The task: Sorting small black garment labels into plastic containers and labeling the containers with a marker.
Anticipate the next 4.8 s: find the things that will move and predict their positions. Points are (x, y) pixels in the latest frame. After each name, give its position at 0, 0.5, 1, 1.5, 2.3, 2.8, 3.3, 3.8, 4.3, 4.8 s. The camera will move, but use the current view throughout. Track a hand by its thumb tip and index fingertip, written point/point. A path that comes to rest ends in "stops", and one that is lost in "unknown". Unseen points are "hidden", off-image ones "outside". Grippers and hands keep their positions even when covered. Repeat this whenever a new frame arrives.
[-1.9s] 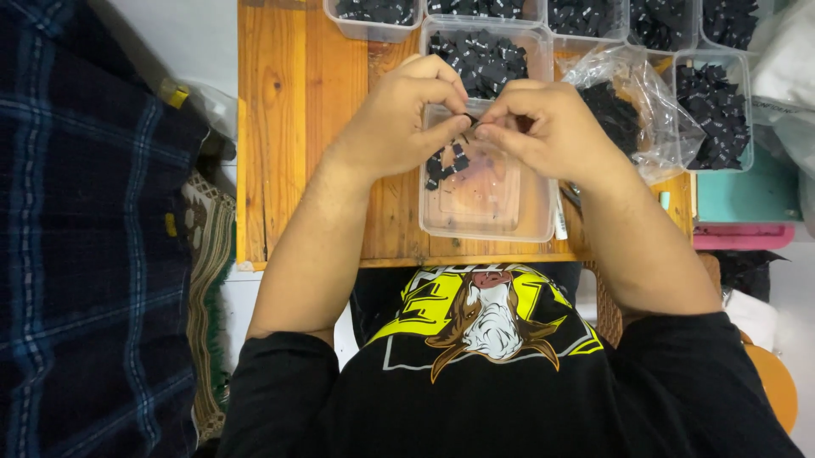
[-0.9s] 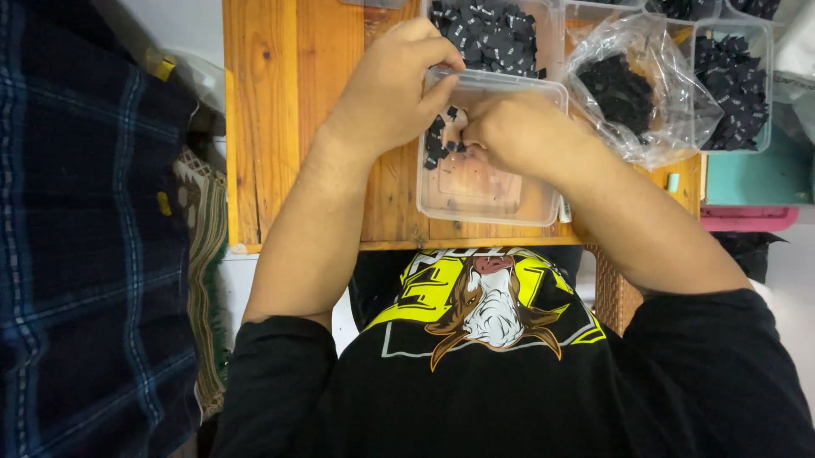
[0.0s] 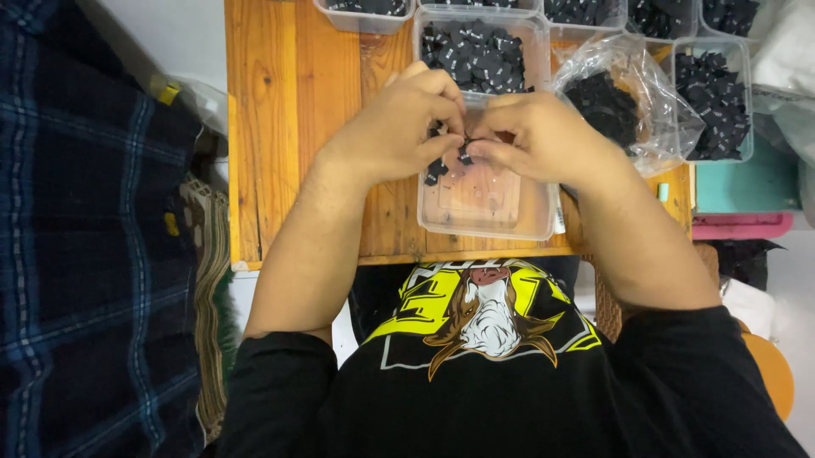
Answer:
left hand: (463, 143)/(458, 145) (451, 99)/(449, 102) (439, 105)/(439, 109) (459, 122)/(453, 124) (467, 130)/(458, 135) (451, 109)/(454, 95) (433, 106)/(449, 98) (453, 114)/(447, 122) (466, 130)/(460, 137) (466, 129)/(467, 128)
right hand: (470, 153)/(479, 150) (519, 62)/(513, 67) (479, 166)/(464, 153) (474, 137)/(473, 141) (497, 117)/(496, 128) (492, 87)/(481, 75) (446, 183)/(427, 171) (460, 149)/(471, 145) (484, 147)/(470, 128) (472, 151)/(478, 144)

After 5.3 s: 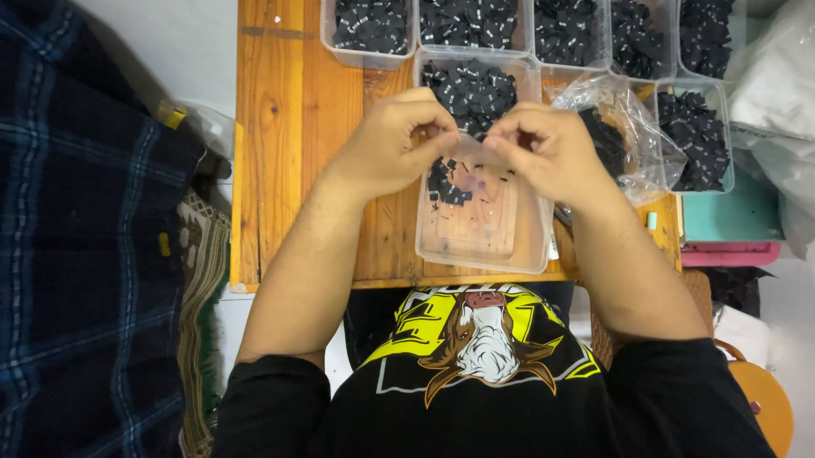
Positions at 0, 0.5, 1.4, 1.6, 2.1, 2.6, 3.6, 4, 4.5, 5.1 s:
left hand: (460, 137)/(456, 141) (453, 121)/(437, 140) (459, 161)/(458, 166) (457, 150)/(454, 153) (454, 135)/(448, 145) (449, 130)/(446, 134) (463, 164)/(457, 168) (465, 174)/(466, 176) (469, 161)/(465, 165) (468, 142)/(467, 132)
right hand: (488, 142)/(487, 139) (475, 160)/(462, 157) (465, 176)/(480, 182) (470, 185)/(478, 186) (498, 113)/(499, 114) (474, 187)/(463, 186) (479, 192)/(489, 191) (479, 179)/(485, 182) (463, 183)/(486, 187) (491, 135)/(489, 139)

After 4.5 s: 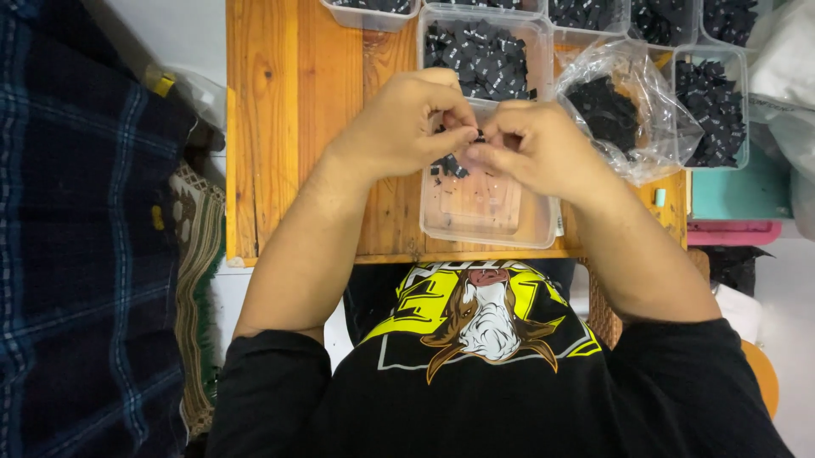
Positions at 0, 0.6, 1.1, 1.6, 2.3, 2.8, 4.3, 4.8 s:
left hand: (475, 132)/(471, 136) (476, 111)/(474, 100) (457, 100)/(459, 100) (456, 126)/(461, 130) (460, 140)/(456, 144) (460, 134)/(457, 140) (446, 117)/(446, 110) (468, 138)/(459, 129)
right hand: (467, 155)/(492, 160) (498, 105)/(497, 108) (465, 167)/(456, 157) (457, 163)/(469, 158) (477, 165)/(474, 139) (488, 141)/(483, 134) (456, 168)/(459, 158) (469, 127)/(467, 130)

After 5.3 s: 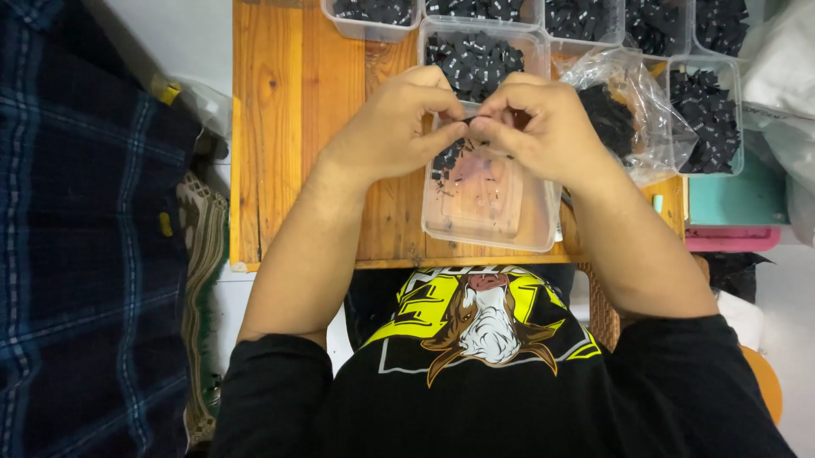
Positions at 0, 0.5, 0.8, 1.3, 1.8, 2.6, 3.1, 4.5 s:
left hand: (466, 128)/(460, 134) (454, 119)/(453, 122) (439, 115)/(448, 116) (442, 115)/(451, 116) (443, 128)/(456, 128) (444, 108)/(452, 102) (437, 111)/(453, 108) (439, 113)/(442, 111)
right hand: (473, 123)/(481, 126) (519, 77)/(504, 50) (461, 166)/(458, 159) (459, 151)/(472, 160) (466, 128)/(470, 135) (504, 74)/(510, 38) (460, 154)/(472, 155) (496, 102)/(480, 99)

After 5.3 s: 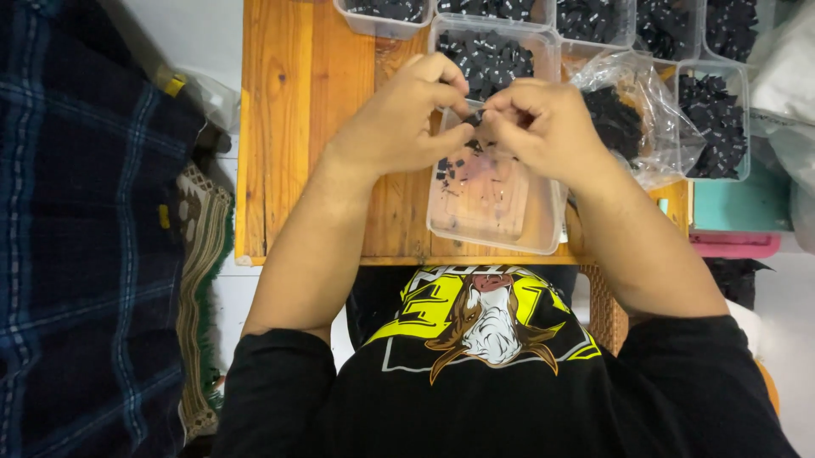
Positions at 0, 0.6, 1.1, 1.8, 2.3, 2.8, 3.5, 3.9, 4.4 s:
small black garment label: (474, 118) (479, 112) (480, 111) (478, 110) (482, 109) (489, 119) (510, 108) hidden hidden
left hand: (473, 128)/(466, 124) (473, 118)/(468, 124) (478, 115)/(469, 125) (482, 118)/(466, 133) (483, 116)/(474, 133) (495, 144)/(487, 128) (490, 155)/(492, 155) (453, 109)/(456, 107) (452, 110)/(458, 110)
right hand: (489, 115)/(486, 122) (496, 113)/(495, 118) (495, 107)/(494, 111) (531, 63)/(527, 15) (492, 106)/(484, 100) (507, 111)/(502, 114) (532, 102)/(526, 102) (529, 76)/(522, 78) (459, 146)/(457, 133)

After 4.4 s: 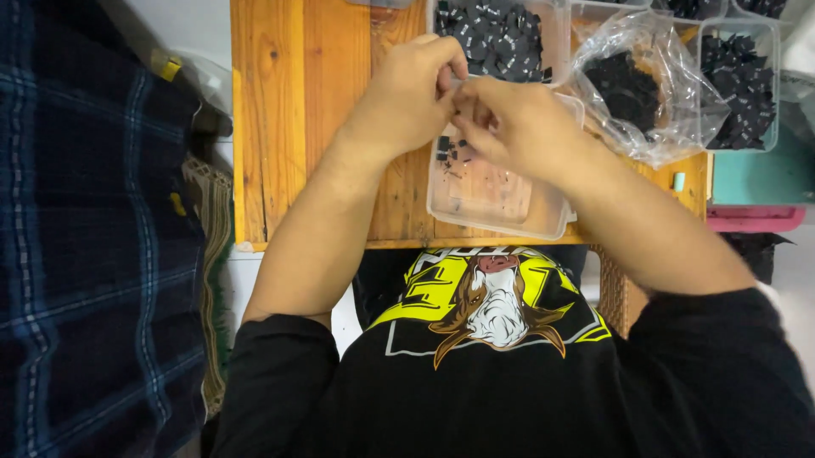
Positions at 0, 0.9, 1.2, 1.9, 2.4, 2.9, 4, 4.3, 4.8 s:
clear plastic container, nearly empty: (503, 159) (501, 159) (500, 158) (701, 81) (777, 45) (733, 74) (812, 86) (519, 210) (467, 195)
left hand: (452, 87)/(458, 86) (438, 94)/(454, 91) (445, 93)/(448, 89) (600, 31)/outside outside outside outside (471, 110)/(476, 14) (470, 99)/outside
right hand: (461, 125)/(458, 111) (501, 69)/(496, 70) (522, 51)/(526, 25) (762, 101)/(807, 33) outside (720, 129)/outside outside (604, 197)/(588, 169) (574, 177)/(575, 151)

